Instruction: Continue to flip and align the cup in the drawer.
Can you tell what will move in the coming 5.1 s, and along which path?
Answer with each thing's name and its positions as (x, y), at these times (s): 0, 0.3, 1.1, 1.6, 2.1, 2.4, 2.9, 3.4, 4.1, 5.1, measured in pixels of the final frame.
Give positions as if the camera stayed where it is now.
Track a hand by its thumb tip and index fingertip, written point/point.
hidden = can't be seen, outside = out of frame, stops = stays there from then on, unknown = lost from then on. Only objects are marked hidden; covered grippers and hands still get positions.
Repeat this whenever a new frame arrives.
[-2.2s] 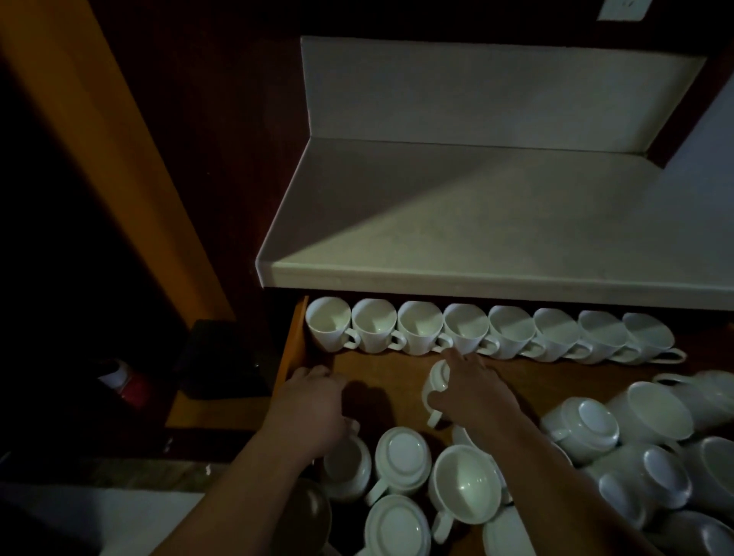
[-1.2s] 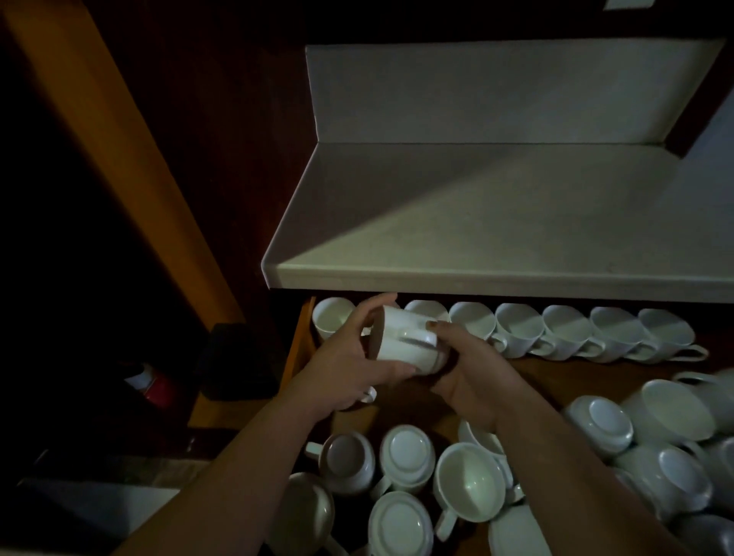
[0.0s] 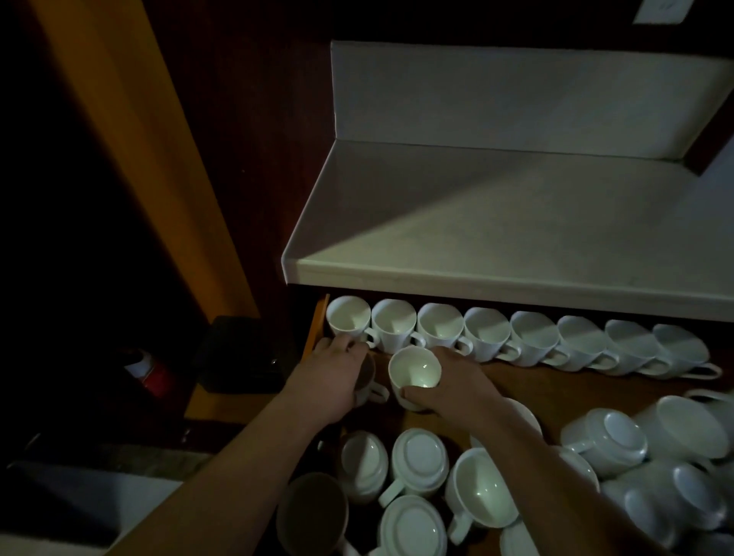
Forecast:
white ceramic cup: (358, 381) (353, 370) (342, 356) stops
white ceramic cup: (414, 376) (403, 370) (392, 361) (395, 363) (397, 362) (399, 362) (396, 362) stops
white ceramic cup: (515, 422) (515, 422) (515, 422) (515, 422) (516, 427) (494, 421) (462, 383) (447, 370) (444, 372) (463, 380)
left hand: (355, 388)/(368, 334) (355, 379)/(370, 337) (345, 373)/(358, 356) (380, 363)/(383, 330) (417, 380)/(409, 362) (412, 379)/(408, 365) (393, 384)/(398, 379) (386, 383)/(391, 383) (348, 377)/(369, 336) (609, 484)/(589, 436)
right hand: (400, 395)/(417, 366) (387, 388)/(407, 359) (385, 378)/(399, 362) (427, 367)/(437, 364) (476, 421)/(494, 429) (455, 413)/(475, 414) (450, 408)/(472, 391) (442, 393)/(454, 365) (436, 394)/(448, 370) (630, 460)/(617, 428)

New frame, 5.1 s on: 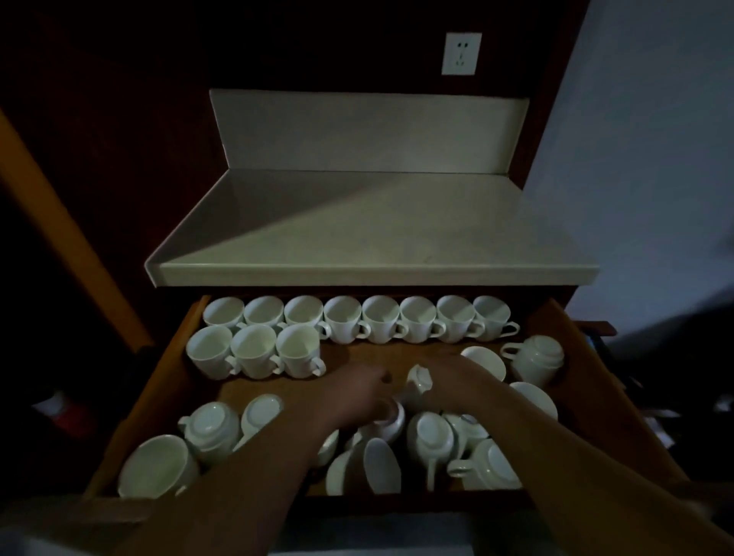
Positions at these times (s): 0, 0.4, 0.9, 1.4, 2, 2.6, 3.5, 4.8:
white ceramic cup: (382, 422) (389, 414) (346, 341) (297, 292) (327, 334) (358, 356) (347, 356) (343, 348)
white ceramic cup: (420, 386) (423, 382) (428, 348) (410, 316) (392, 341) (409, 360) (396, 353) (386, 346)
left hand: (389, 405)/(389, 376) (402, 443)/(395, 404) (349, 330)/(339, 313) (280, 278)/(305, 281) (331, 352)/(330, 298) (363, 371)/(358, 327) (340, 374)/(360, 350) (318, 365)/(326, 321)
right hand: (418, 391)/(419, 371) (427, 394)/(424, 360) (421, 356)/(425, 313) (418, 300)/(409, 305) (379, 342)/(401, 321) (395, 371)/(407, 336) (386, 370)/(403, 344) (376, 363)/(389, 337)

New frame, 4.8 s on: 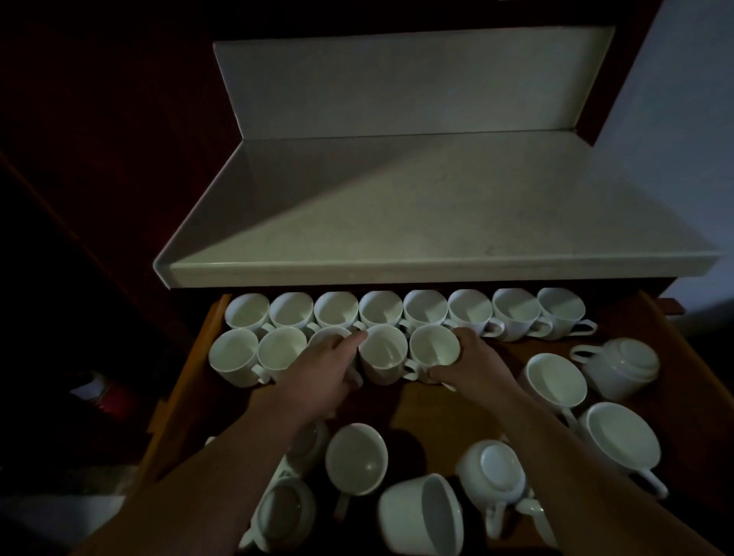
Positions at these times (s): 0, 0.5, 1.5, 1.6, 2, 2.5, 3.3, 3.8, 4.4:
white ceramic cup: (553, 383) (553, 383) (553, 383) (553, 383) (577, 390) (566, 380) (590, 393) (590, 393) (547, 386)
white ceramic cup: (620, 368) (620, 368) (620, 368) (627, 371) (628, 370) (614, 370) (602, 318) (600, 309) (590, 338)
left hand: (356, 377)/(364, 325) (375, 381)/(371, 353) (530, 382)/(514, 360) (570, 388)/(550, 362) (581, 421)/(574, 357) (588, 424)/(555, 359) (619, 310)/(600, 333) (647, 331)/(610, 274) (546, 379)/(533, 355)
right hand: (425, 375)/(440, 344) (420, 373)/(440, 335) (580, 353)/(589, 353) (626, 356)/(626, 348) (654, 374)/(637, 335) (637, 379)/(617, 330) (621, 346)/(629, 302) (625, 329)/(606, 257) (601, 363)/(602, 318)

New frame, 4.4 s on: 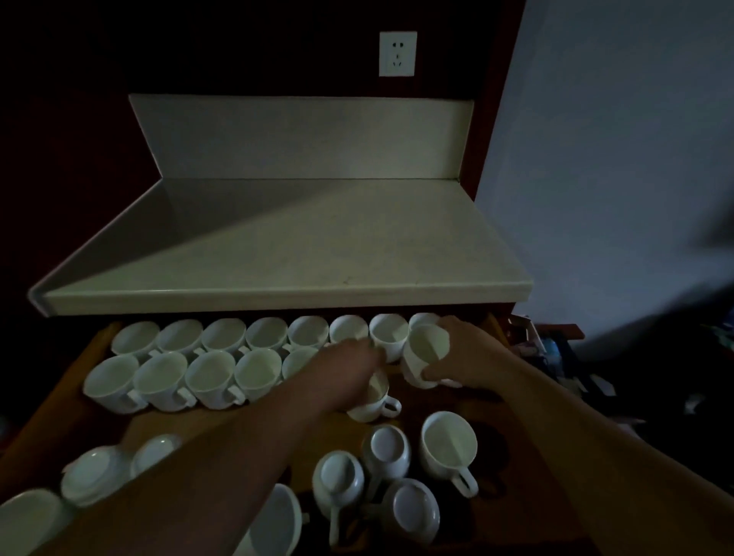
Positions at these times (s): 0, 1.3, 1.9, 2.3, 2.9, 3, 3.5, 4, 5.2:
white ceramic cup: (367, 395) (352, 367) stops
white ceramic cup: (425, 354) (396, 366) stops
white ceramic cup: (448, 445) (448, 445) (448, 445) (448, 445) (447, 445) (447, 444) (456, 397) (441, 369) (438, 367)
left hand: (382, 391)/(377, 370) (346, 383)/(355, 377) (316, 385)/(325, 365) (323, 377)/(334, 348) (383, 383)/(375, 369) (400, 381)/(393, 371) (391, 389)/(396, 386) (382, 384)/(390, 377) (378, 367)/(379, 349)
right hand: (424, 375)/(432, 337) (383, 398)/(399, 360) (385, 390)/(392, 361) (386, 392)/(394, 356) (426, 418)/(437, 411) (425, 436)/(439, 409) (446, 408)/(461, 367) (435, 377)/(455, 335) (438, 346)/(452, 322)

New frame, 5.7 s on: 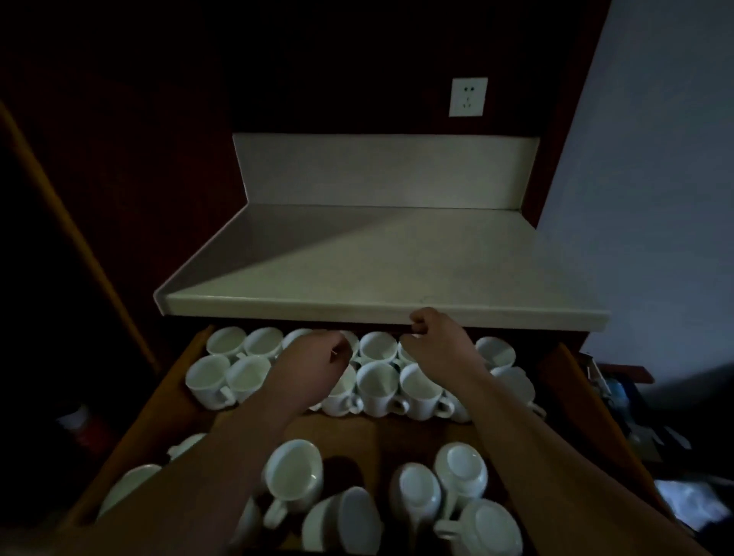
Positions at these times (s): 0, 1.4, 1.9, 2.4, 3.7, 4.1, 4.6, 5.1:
white ceramic cup: (188, 448) (205, 460) (207, 453) (207, 411) (185, 377) (197, 405) (207, 430) (205, 426)
white ceramic cup: hidden (240, 449) (254, 451) (247, 436) (257, 391) (243, 415) (247, 437) (241, 432)
left hand: (341, 349)/(340, 363) (209, 481)/(226, 438) (217, 458)/(224, 427) (207, 400)/(205, 381) (170, 362)/(195, 353) (198, 407)/(196, 362) (200, 454)/(209, 393) (211, 441)/(213, 401)
right hand: (404, 333)/(410, 313) (220, 465)/(236, 420) (241, 477)/(269, 421) (235, 460)/(258, 407) (260, 384)/(262, 384) (234, 427)/(260, 389) (237, 452)/(254, 403) (237, 454)/(259, 398)

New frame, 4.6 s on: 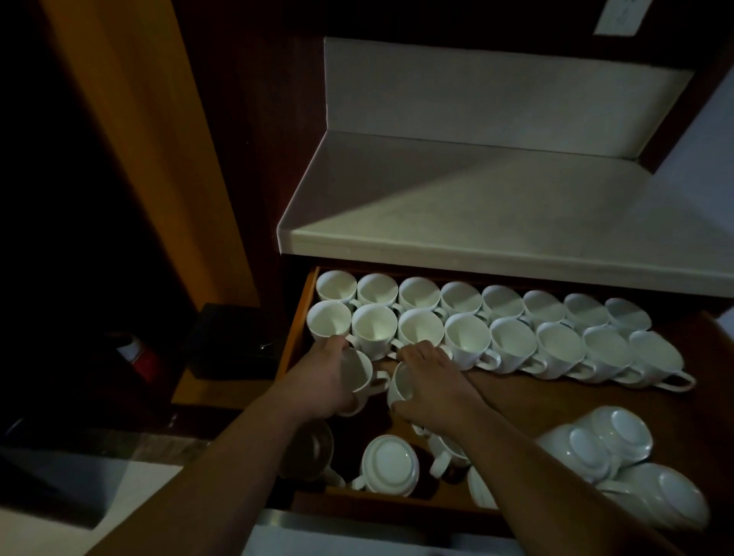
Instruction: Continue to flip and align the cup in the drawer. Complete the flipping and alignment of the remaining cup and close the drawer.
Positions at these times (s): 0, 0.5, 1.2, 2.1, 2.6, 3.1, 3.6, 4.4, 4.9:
white ceramic cup: (349, 379) (341, 375) (333, 372) (332, 369) (328, 362) stops
white ceramic cup: (408, 391) (405, 386) (385, 372) (381, 370) (385, 362) (382, 367) stops
white ceramic cup: (452, 447) (452, 447) (452, 447) (452, 447) (465, 431) (458, 397) (433, 374) (424, 372) (424, 372)
left hand: (359, 405)/(351, 342) (359, 391)/(356, 351) (339, 373)/(348, 346) (364, 381)/(357, 347) (408, 395)/(414, 365) (395, 387)/(390, 370) (385, 387)/(388, 376) (550, 387)/(549, 368) (655, 493)/(627, 452)
right hand: (394, 404)/(398, 355) (397, 407)/(404, 350) (377, 396)/(398, 366) (397, 378)/(410, 345) (437, 443)/(458, 421) (444, 423)/(466, 384) (424, 397)/(445, 362) (602, 377)/(599, 356) (643, 458)/(622, 426)

